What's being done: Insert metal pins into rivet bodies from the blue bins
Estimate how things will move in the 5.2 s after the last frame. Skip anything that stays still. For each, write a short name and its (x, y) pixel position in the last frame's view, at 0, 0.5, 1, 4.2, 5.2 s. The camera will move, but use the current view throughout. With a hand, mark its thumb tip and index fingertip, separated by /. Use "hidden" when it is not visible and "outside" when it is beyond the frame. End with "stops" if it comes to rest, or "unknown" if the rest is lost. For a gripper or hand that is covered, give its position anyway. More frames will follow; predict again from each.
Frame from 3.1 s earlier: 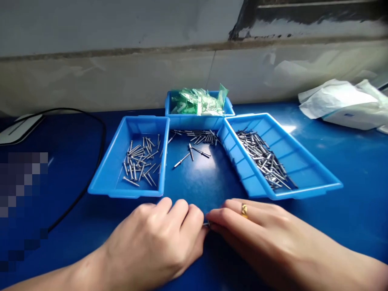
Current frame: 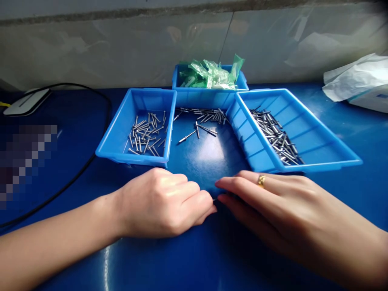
silver blind rivet with pin: (215, 199) (217, 193) (217, 197) (216, 219) (215, 197)
left hand: (211, 198)/(188, 211) (203, 190)/(191, 201) (211, 196)/(197, 201) (221, 286)/(196, 275) (221, 200)/(192, 205)
right hand: (230, 191)/(218, 199) (230, 190)/(228, 203) (233, 191)/(244, 224) (235, 214)/(248, 248) (239, 195)/(234, 223)

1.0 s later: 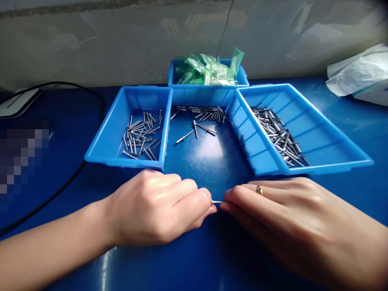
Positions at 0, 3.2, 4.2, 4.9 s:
silver blind rivet with pin: (217, 202) (216, 226) (215, 202) (219, 208)
left hand: (211, 202)/(196, 205) outside/(195, 287) (221, 208)/(190, 211) (202, 197)/(202, 210)
right hand: (234, 196)/(246, 230) (237, 221)/(251, 258) (240, 199)/(235, 228) (224, 206)/(234, 228)

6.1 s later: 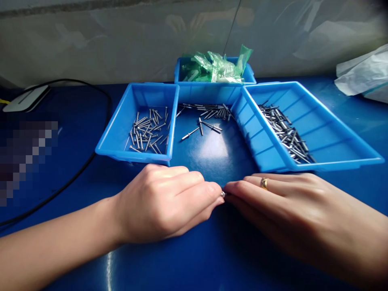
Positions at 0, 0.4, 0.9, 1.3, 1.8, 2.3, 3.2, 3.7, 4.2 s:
left hand: (219, 193)/(210, 200) (217, 196)/(192, 207) (219, 192)/(192, 209) (219, 192)/(197, 202) (224, 199)/(212, 199) (214, 194)/(218, 210) (215, 192)/(200, 205) (214, 193)/(201, 205) (218, 193)/(193, 207)
right hand: (249, 193)/(243, 221) (243, 189)/(241, 217) (241, 188)/(237, 214) (250, 193)/(243, 218) (240, 212)/(240, 213) (253, 196)/(245, 227) (242, 196)/(246, 226) (231, 218)/(243, 215) (233, 220)/(244, 216)

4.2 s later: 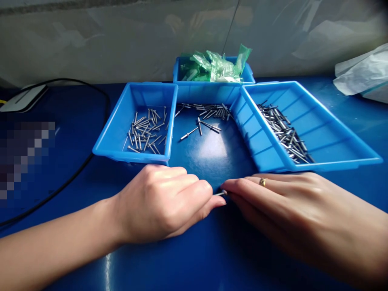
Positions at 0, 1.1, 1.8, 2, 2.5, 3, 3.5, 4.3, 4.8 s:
silver blind rivet with pin: (221, 193) (226, 202) (225, 209) (222, 201) (222, 200) (223, 200) (224, 201) (230, 224) (227, 211)
left hand: (216, 194)/(192, 207) (221, 201)/(210, 206) (214, 195)/(204, 209) (219, 197)/(201, 205) (225, 202)/(215, 207) (217, 198)/(202, 207) (219, 197)/(195, 208) (224, 212)/(224, 220) (216, 200)/(204, 213)
right hand: (232, 220)/(243, 215) (245, 201)/(243, 225) (234, 207)/(242, 227) (247, 202)/(251, 232) (251, 198)/(239, 222) (249, 199)/(247, 225) (249, 199)/(254, 227) (237, 239)/(249, 229) (237, 210)/(254, 240)

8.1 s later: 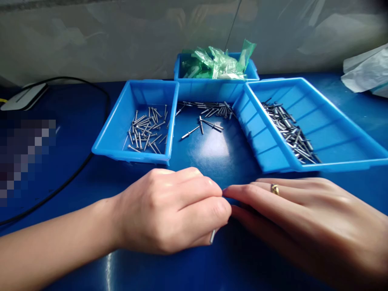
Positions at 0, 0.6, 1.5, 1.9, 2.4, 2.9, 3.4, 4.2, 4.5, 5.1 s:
silver blind rivet with pin: (213, 234) (228, 204) (223, 199) (222, 202) (239, 240) (230, 209) (223, 202) (224, 202) (226, 199) (227, 199)
left hand: (218, 208)/(214, 217) (223, 201)/(206, 205) (204, 193)/(191, 217) (201, 195)/(191, 219) (227, 221)/(229, 231) (217, 204)/(208, 209) (209, 193)/(190, 211) (212, 194)/(192, 210) (217, 196)/(190, 212) (220, 196)/(189, 213)
right hand: (234, 210)/(243, 224) (251, 206)/(258, 233) (246, 196)/(258, 226) unknown

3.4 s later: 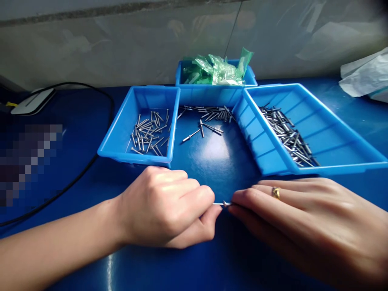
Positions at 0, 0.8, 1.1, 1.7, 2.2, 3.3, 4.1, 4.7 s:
silver blind rivet with pin: (223, 204) (224, 204) (227, 201) (227, 201) (227, 201) hidden (228, 204) (235, 226)
left hand: (209, 195)/(191, 213) (213, 195)/(193, 211) (217, 197)/(191, 213) (220, 198)/(190, 214) (221, 199)/(187, 216) (224, 209)/(216, 208) (220, 202)/(205, 207) (223, 217)/(225, 219)
right hand: (244, 206)/(255, 234) (241, 207)/(253, 231) (236, 221)/(245, 219) (244, 204)/(254, 229) (245, 206)/(253, 229) (249, 207)/(248, 235) (246, 203)/(253, 234) (253, 209)/(245, 234)

